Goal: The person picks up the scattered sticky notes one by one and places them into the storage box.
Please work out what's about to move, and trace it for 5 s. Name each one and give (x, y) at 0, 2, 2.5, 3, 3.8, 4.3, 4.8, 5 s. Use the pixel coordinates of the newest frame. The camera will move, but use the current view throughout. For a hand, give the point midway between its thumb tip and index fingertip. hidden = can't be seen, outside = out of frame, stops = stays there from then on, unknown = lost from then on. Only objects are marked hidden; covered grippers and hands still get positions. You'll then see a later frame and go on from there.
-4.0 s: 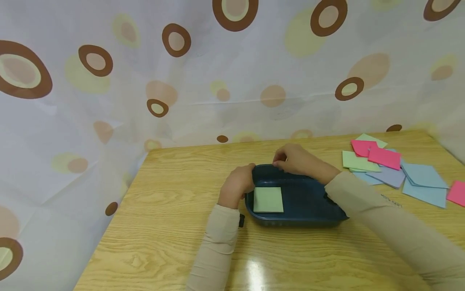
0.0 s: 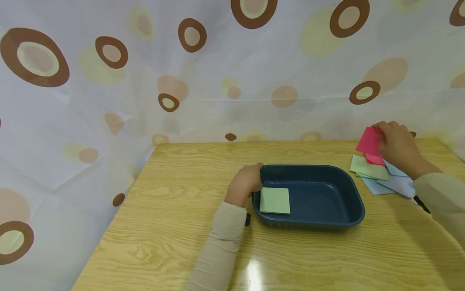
hot pink sticky note: (371, 142) (274, 197) stops
right hand: (375, 136) (272, 185) (273, 189) (273, 188) (274, 188) (272, 187) (278, 199) (280, 199)

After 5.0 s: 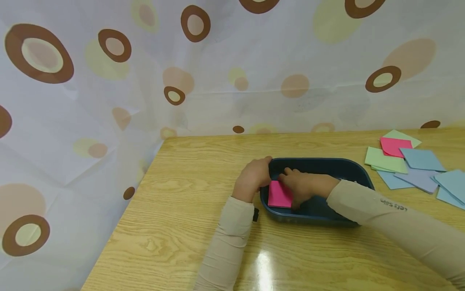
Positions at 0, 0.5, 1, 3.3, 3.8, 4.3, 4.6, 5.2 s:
light blue sticky note: (421, 159) (421, 159) (421, 159) (415, 157) (411, 156) (407, 140) (351, 137) (303, 173)
right hand: (289, 194) (286, 186) (296, 171) (418, 157) (411, 156) (403, 144) (353, 138) (304, 171)

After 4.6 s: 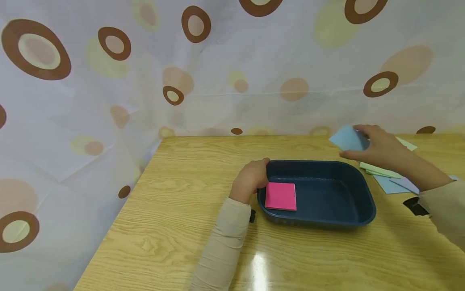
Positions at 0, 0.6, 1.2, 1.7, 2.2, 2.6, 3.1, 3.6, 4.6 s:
light blue sticky note: (349, 140) (300, 174) (283, 188) (278, 193) (277, 195) (276, 195) (276, 196) (282, 195) (282, 195)
right hand: (350, 141) (301, 173) (285, 188) (281, 190) (280, 193) (280, 193) (280, 194) (277, 185) (329, 141)

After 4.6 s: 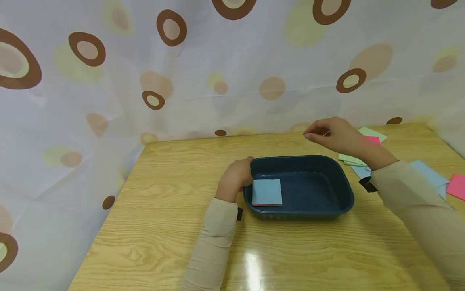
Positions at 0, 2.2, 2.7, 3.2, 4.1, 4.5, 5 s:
hot pink sticky note with curled corner: hidden hidden hidden (362, 137) (324, 130) (302, 138) (284, 155)

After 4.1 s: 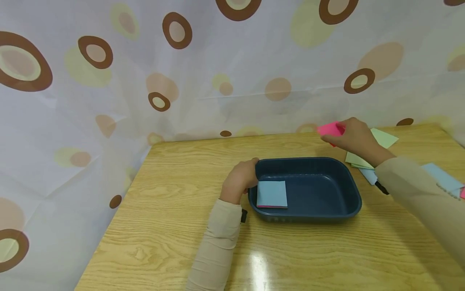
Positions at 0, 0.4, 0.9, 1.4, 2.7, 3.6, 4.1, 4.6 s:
hot pink sticky note with curled corner: (331, 132) (308, 139) (288, 156) (276, 174) (266, 194) (267, 196) (268, 195) (271, 194)
right hand: (329, 137) (308, 142) (289, 157) (278, 174) (269, 191) (270, 196) (270, 196) (275, 188)

